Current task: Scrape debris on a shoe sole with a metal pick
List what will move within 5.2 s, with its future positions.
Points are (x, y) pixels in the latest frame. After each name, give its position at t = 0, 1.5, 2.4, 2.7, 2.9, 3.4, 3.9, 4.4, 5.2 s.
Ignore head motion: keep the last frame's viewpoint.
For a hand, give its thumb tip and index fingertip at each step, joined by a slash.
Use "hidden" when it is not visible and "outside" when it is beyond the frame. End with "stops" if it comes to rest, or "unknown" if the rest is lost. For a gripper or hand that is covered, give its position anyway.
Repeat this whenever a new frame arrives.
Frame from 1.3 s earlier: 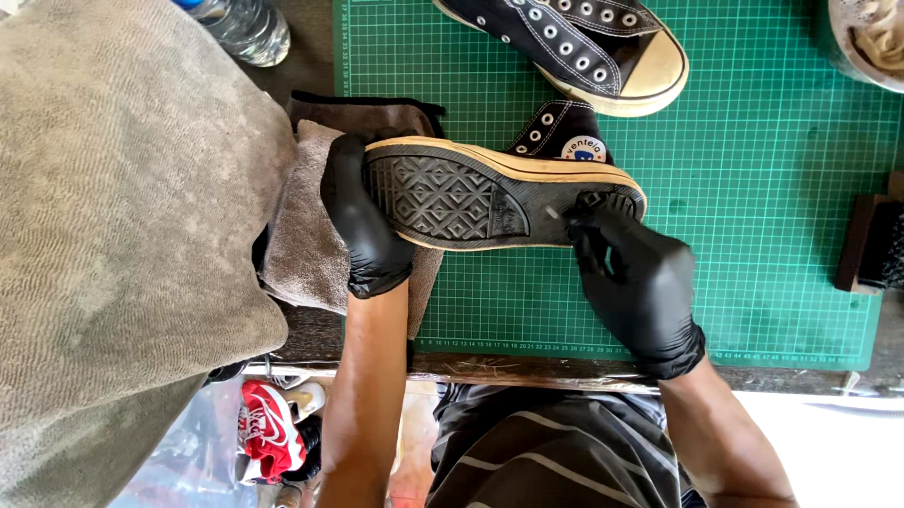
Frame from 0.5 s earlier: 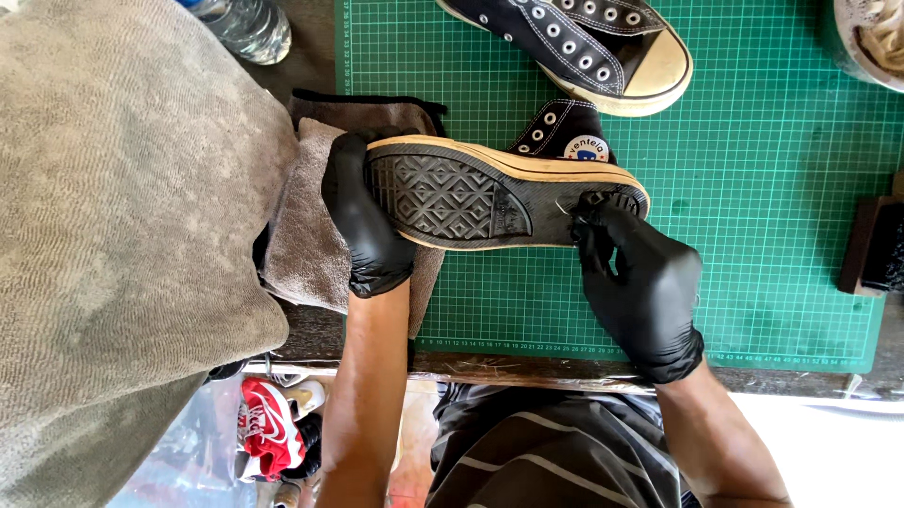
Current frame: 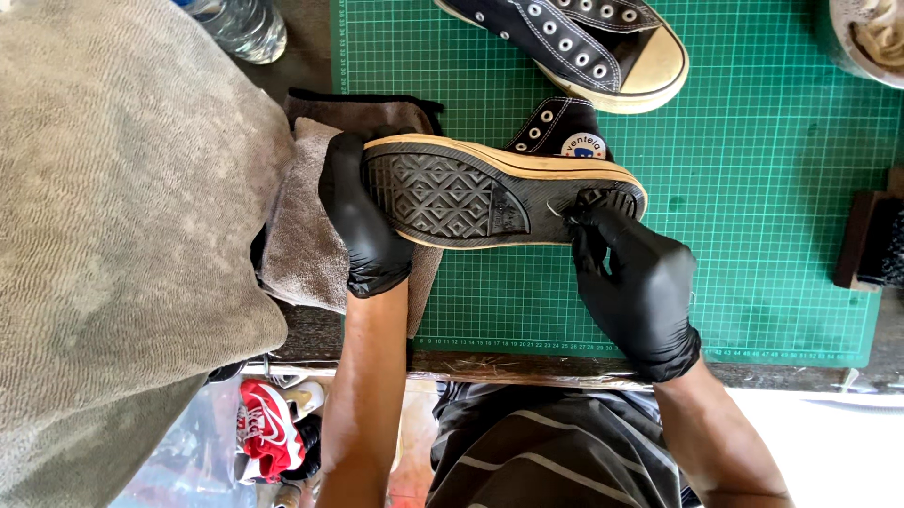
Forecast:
thin metal pick: (561, 214) (538, 230) (546, 226) (548, 228) (550, 224) (548, 226) (547, 227) (544, 225) (553, 219)
right hand: (587, 231)/(578, 221) (568, 245)/(557, 247) (573, 236)/(564, 231) (575, 238)/(566, 233) (579, 239)/(567, 236) (575, 235)/(566, 235) (577, 242)/(564, 236) (590, 242)/(565, 230) (583, 236)/(570, 235)

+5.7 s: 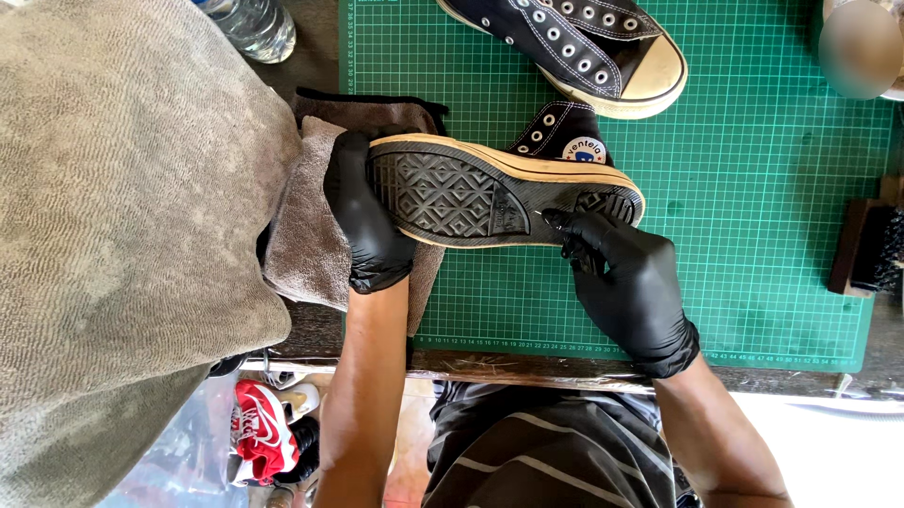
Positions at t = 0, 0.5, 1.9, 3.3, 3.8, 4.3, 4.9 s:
thin metal pick: (545, 216) (544, 215) (542, 217) (534, 232) (524, 234) stops
right hand: (579, 243)/(561, 236) (578, 240)/(560, 232) (578, 241)/(561, 232) (565, 258)/(548, 247) (558, 264)/(544, 257) stops

